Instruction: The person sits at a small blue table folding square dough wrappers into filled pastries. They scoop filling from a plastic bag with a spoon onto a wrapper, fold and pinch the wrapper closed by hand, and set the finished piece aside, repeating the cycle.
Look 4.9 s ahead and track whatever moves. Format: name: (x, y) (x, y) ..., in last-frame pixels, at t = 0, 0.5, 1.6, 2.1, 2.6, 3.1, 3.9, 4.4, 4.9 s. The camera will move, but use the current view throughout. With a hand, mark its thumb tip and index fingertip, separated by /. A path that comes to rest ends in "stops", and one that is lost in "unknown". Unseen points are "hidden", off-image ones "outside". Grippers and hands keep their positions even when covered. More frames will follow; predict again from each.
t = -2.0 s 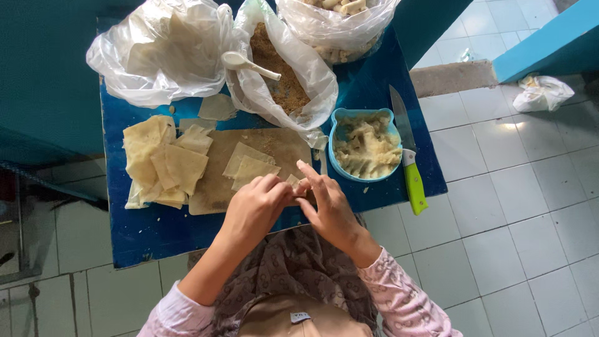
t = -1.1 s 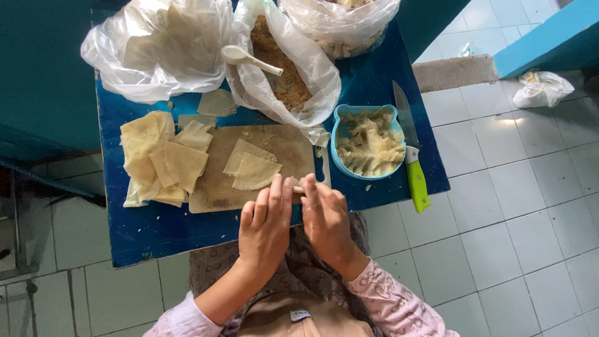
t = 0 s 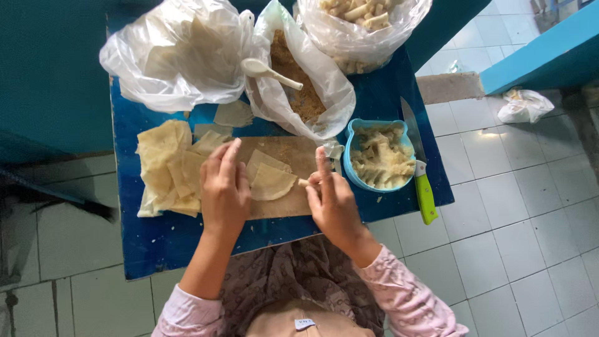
white plastic spoon: (270, 73) (270, 73) (271, 74) (318, 94) (316, 100) (336, 167) (322, 191) (304, 99) (304, 99)
dough wrapper: (272, 183) (272, 183) (272, 183) (272, 183) (325, 189) (320, 193) (309, 195) (315, 190) (311, 188)
left hand: (241, 165)/(236, 140) (249, 169)/(241, 168) (251, 177)/(249, 168) (299, 200)/(289, 195) (310, 196)/(299, 176) (300, 188)/(288, 183) (293, 194)/(288, 177) (302, 195)/(298, 188) (301, 194)/(297, 182)
right hand: (306, 183)/(325, 145) (393, 1)/outside (310, 107)/(299, 73) (335, 89)/(330, 86) (343, 98)/(336, 99) (370, 169)/(361, 167) (336, 223)/(333, 209) (320, 192)/(327, 186) (316, 185)/(316, 174)

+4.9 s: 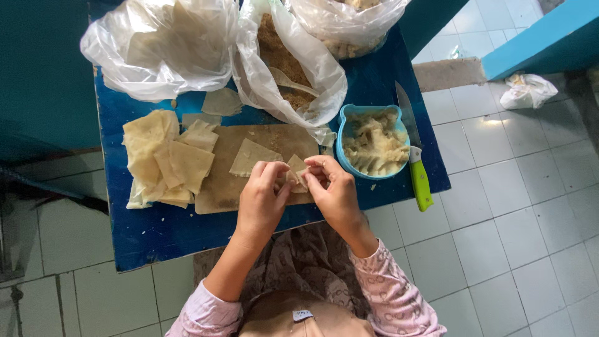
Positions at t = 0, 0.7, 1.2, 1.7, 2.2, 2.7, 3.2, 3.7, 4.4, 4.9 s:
left hand: (292, 182)/(287, 170) (292, 183)/(289, 174) (291, 191)/(294, 182) (293, 186)/(295, 179) (292, 186)/(289, 180) (292, 185)/(285, 183) (290, 192)/(284, 189) (279, 210)/(283, 179) (284, 210)/(292, 184) (268, 197)/(273, 162)
right hand: (308, 174)/(307, 162) (305, 183)/(312, 168) (313, 190)/(305, 166) (305, 177)/(320, 144) (305, 182)/(307, 151) (301, 182)/(306, 144) (303, 192)/(301, 162) (309, 199)/(319, 169) (299, 203)/(300, 178) (296, 188)/(310, 154)

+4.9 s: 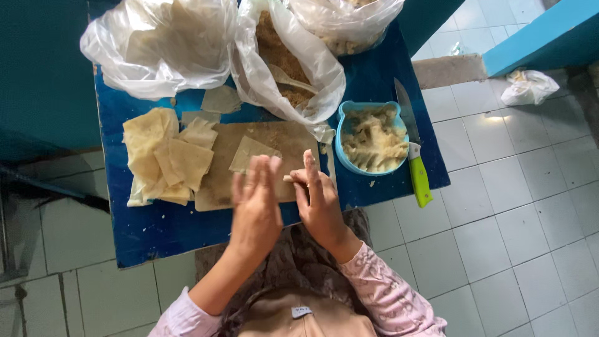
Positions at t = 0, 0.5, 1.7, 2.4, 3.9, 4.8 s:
white plastic spoon: (293, 81) (293, 81) (293, 81) (293, 75) (298, 188) (272, 88)
dough wrapper: (290, 178) (306, 91) hidden hidden hidden hidden
dough wrapper: (252, 154) (252, 154) (252, 154) (291, 178) (272, 179) (278, 180)
left hand: (267, 195)/(272, 159) (226, 154)/(211, 127) (254, 172)/(246, 155) (275, 175)/(268, 173) (264, 185)/(255, 172) (265, 184)/(260, 175)
right hand: (295, 185)/(308, 151) (325, 110)/(336, 76) (310, 143)/(304, 125) (304, 74)/(302, 71) (324, 195)/(320, 190) (302, 140)/(301, 122)

